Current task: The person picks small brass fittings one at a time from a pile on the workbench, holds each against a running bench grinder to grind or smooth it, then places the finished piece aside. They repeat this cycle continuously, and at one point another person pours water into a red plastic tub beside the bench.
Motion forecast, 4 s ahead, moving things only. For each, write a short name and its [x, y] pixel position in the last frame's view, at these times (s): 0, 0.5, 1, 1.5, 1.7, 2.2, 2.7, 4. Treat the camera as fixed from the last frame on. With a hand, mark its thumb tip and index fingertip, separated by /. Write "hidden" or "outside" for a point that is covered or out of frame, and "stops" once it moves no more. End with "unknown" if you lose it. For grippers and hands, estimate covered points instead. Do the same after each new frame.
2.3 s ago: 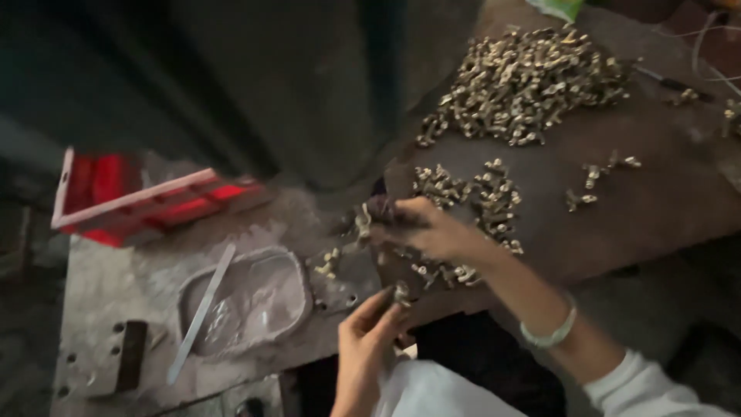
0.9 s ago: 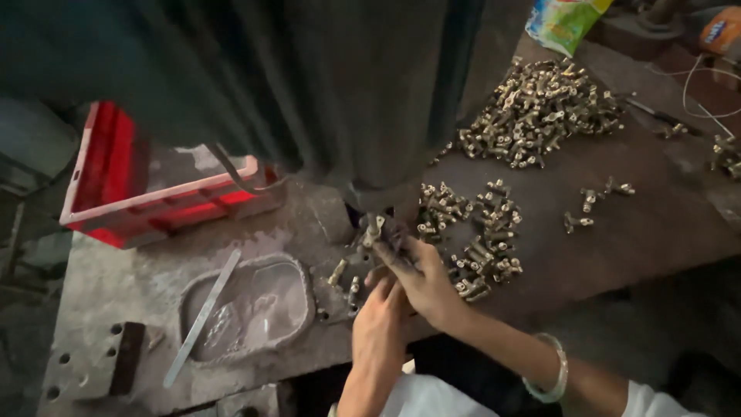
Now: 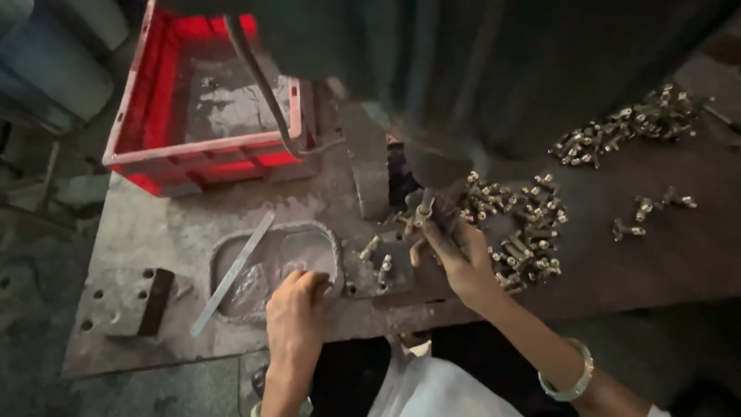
brass T-shaped fitting: [424, 210] [420, 207] [423, 202] [427, 204] [422, 208] [423, 207] [400, 249] [363, 243]
brass T-shaped fitting: [369, 248] [369, 248] [369, 248] [373, 241] [374, 277] [391, 234] [343, 238] hidden
brass T-shaped fitting: [384, 270] [384, 270] [384, 270] [384, 270] [384, 270] hidden hidden [430, 215]
dark rag: [445, 220] [440, 219] [446, 216] [450, 216] [445, 219] [449, 220] [422, 257] [458, 223]
left hand: [318, 289]/[323, 274] [358, 305]/[356, 297] [361, 280]/[352, 272] [373, 260]/[361, 241] [374, 285]/[368, 267] [393, 253]/[365, 220] [389, 265]/[384, 250] [472, 288]/[475, 263]
right hand: [427, 223]/[416, 217] [424, 223]/[414, 217] [426, 223]/[417, 218] [430, 223]/[417, 220] [426, 220]/[415, 219] [434, 230]/[424, 224] [414, 279]/[410, 270] [438, 221]/[428, 222]

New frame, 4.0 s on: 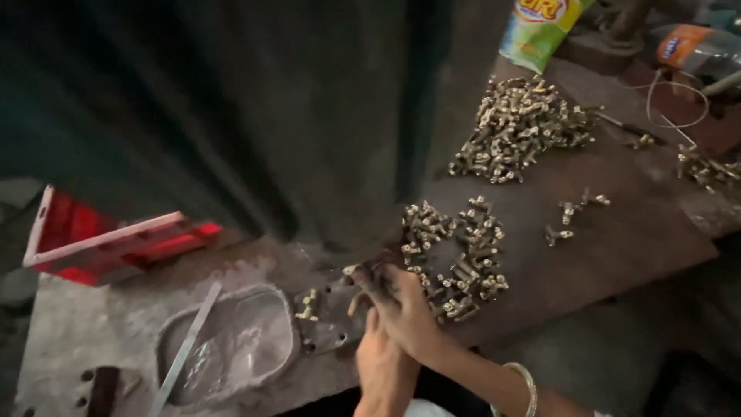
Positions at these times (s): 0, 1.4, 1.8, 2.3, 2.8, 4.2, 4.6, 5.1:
brass T-shaped fitting: [307, 306] [307, 306] [307, 306] [307, 306] [307, 306] [307, 306] [316, 319] [329, 336]
brass T-shaped fitting: [352, 272] [343, 261] [342, 262] [344, 263] [343, 266] [340, 265] [342, 269] [339, 272]
dark rag: [377, 276] [367, 251] [367, 252] [370, 272] [371, 274] [366, 272] [368, 273] [369, 278]
left hand: [413, 332]/[411, 306] [341, 328]/[343, 304] [391, 303]/[390, 297] [255, 363]/[259, 347] [280, 377]/[278, 364] [339, 353]/[334, 331] [307, 334]/[303, 310] [320, 345]/[304, 324]

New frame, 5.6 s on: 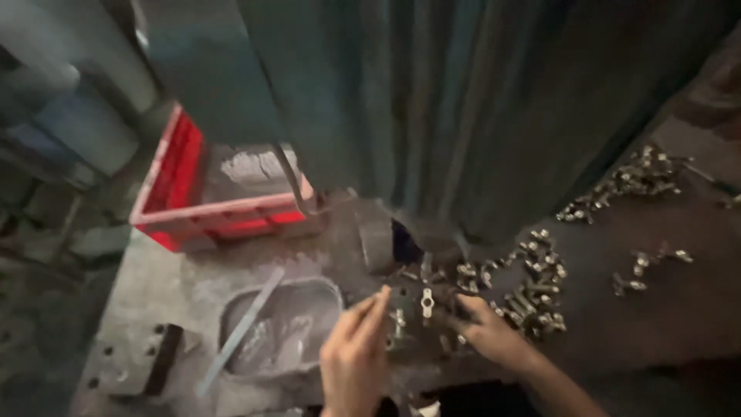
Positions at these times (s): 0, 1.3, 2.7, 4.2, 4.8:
brass T-shaped fitting: [427, 302] hidden hidden [372, 293] [372, 293]
brass T-shaped fitting: [398, 323] [415, 262] [434, 264] [428, 252] [422, 253]
brass T-shaped fitting: hidden hidden hidden [448, 317] [410, 311]
dark rag: [453, 307] [450, 276] [464, 271] [451, 249] [444, 248]
left hand: [383, 307]/[391, 279] [412, 290]/[418, 266] [406, 277]/[399, 258] [436, 339]/[432, 309] [427, 311]/[429, 297]
right hand: [437, 315]/[428, 294] [431, 283]/[423, 274] [446, 275]/[436, 264] [435, 263]/[420, 261] [435, 265]/[419, 255]

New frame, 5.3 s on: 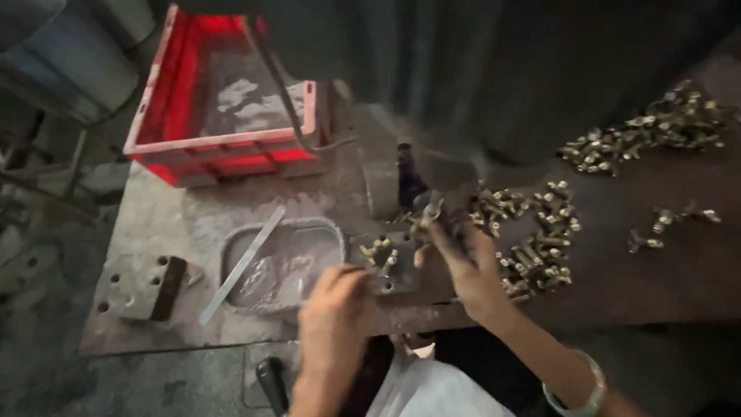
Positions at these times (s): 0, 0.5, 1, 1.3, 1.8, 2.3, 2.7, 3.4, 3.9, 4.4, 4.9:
brass T-shaped fitting: [375, 250] [375, 250] [375, 250] [375, 250] [373, 247] [379, 290] [402, 229] hidden hidden hidden hidden
brass T-shaped fitting: [431, 213] [427, 217] [425, 214] [422, 213] [425, 217] [425, 216] [399, 230] [357, 254] [361, 251] stops
brass T-shaped fitting: [389, 265] [389, 265] [389, 265] [389, 265] [389, 265] [389, 265] [389, 265] [389, 265] [422, 225] [424, 211] [417, 231]
left hand: [363, 294]/[367, 272] [319, 286]/[320, 276] [371, 299]/[365, 291] [366, 293]/[354, 285] [368, 272]/[365, 252] [373, 301]/[363, 275] [384, 280]/[373, 262] [322, 282]/[322, 267] [409, 248]/[405, 222] [462, 274]/[459, 275] [438, 309]/[442, 302]
right hand: [433, 231]/[423, 230] [430, 230]/[419, 221] [424, 230]/[414, 220] [424, 229]/[413, 223] [430, 237]/[419, 225] [430, 234]/[418, 224] [435, 241]/[427, 234] [445, 311]/[427, 288] [423, 245]/[414, 236] [433, 233]/[426, 229] [431, 236]/[425, 234]

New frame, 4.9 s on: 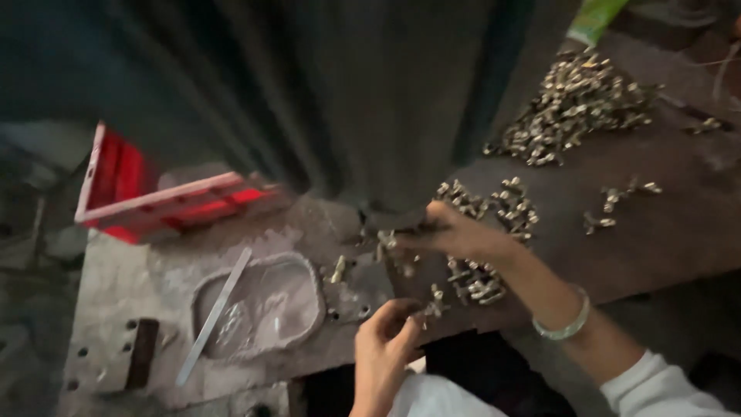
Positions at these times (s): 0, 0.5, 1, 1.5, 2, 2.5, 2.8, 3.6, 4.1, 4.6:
brass T-shaped fitting: [338, 270] [338, 270] [338, 270] [338, 270] [338, 270] [338, 270] [338, 270] [350, 303] [333, 266] hidden
brass T-shaped fitting: [386, 242] [390, 229] [387, 228] [387, 232] [390, 229] [388, 223] [386, 223] [392, 227] [390, 227] [377, 268]
brass T-shaped fitting: [424, 315] [390, 302] [359, 290] [359, 290] [359, 290] [359, 290] [359, 290] [359, 290] hidden hidden
dark rag: [413, 227] [414, 220] [411, 233] [409, 242] [414, 238] [411, 234] [409, 232] [414, 234] [413, 231] [404, 275]
left hand: [416, 317]/[420, 309] [368, 314]/[367, 284] [422, 298]/[429, 282] [296, 320]/[298, 310] [326, 336]/[324, 327] [350, 318]/[339, 317] [333, 280]/[324, 269] [344, 312]/[331, 295] [318, 305]/[264, 265] [362, 285]/[349, 264]
right hand: [398, 245]/[392, 244] [399, 235]/[385, 239] [395, 251]/[386, 241] [390, 249]/[379, 237] [391, 246]/[383, 239] [390, 241]/[381, 234] [393, 239]/[382, 229] [393, 238]/[381, 237] [399, 242]/[389, 231] [404, 288]/[404, 276]

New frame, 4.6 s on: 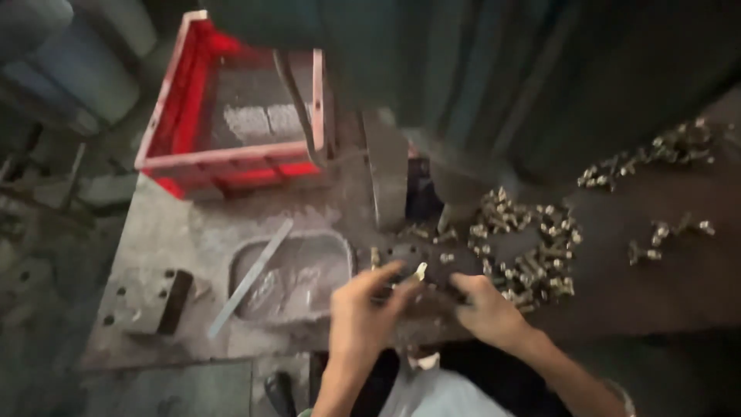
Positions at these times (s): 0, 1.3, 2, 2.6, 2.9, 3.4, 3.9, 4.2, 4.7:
brass T-shaped fitting: [419, 273] [385, 268] stops
brass T-shaped fitting: hidden [447, 226] [442, 241] [456, 237] stops
brass T-shaped fitting: hidden hidden [533, 255] [455, 279] [412, 292] [404, 295] stops
dark rag: [446, 285] [468, 240] [467, 238] [479, 234] [476, 231] [469, 251] [473, 246] stops
left hand: [409, 287]/[398, 264] [506, 288]/[504, 262] [516, 270]/[512, 253] [439, 317]/[445, 291] [404, 316]/[410, 290] [466, 325]/[472, 310] [347, 305]/[351, 300] [353, 313]/[353, 305] [401, 323]/[395, 313]
right hand: [444, 297]/[444, 286] [448, 244]/[441, 245] [448, 252]/[438, 243] [463, 249]/[447, 244] [460, 245]/[443, 239] [453, 257]/[445, 251] [454, 248]/[443, 243] stops

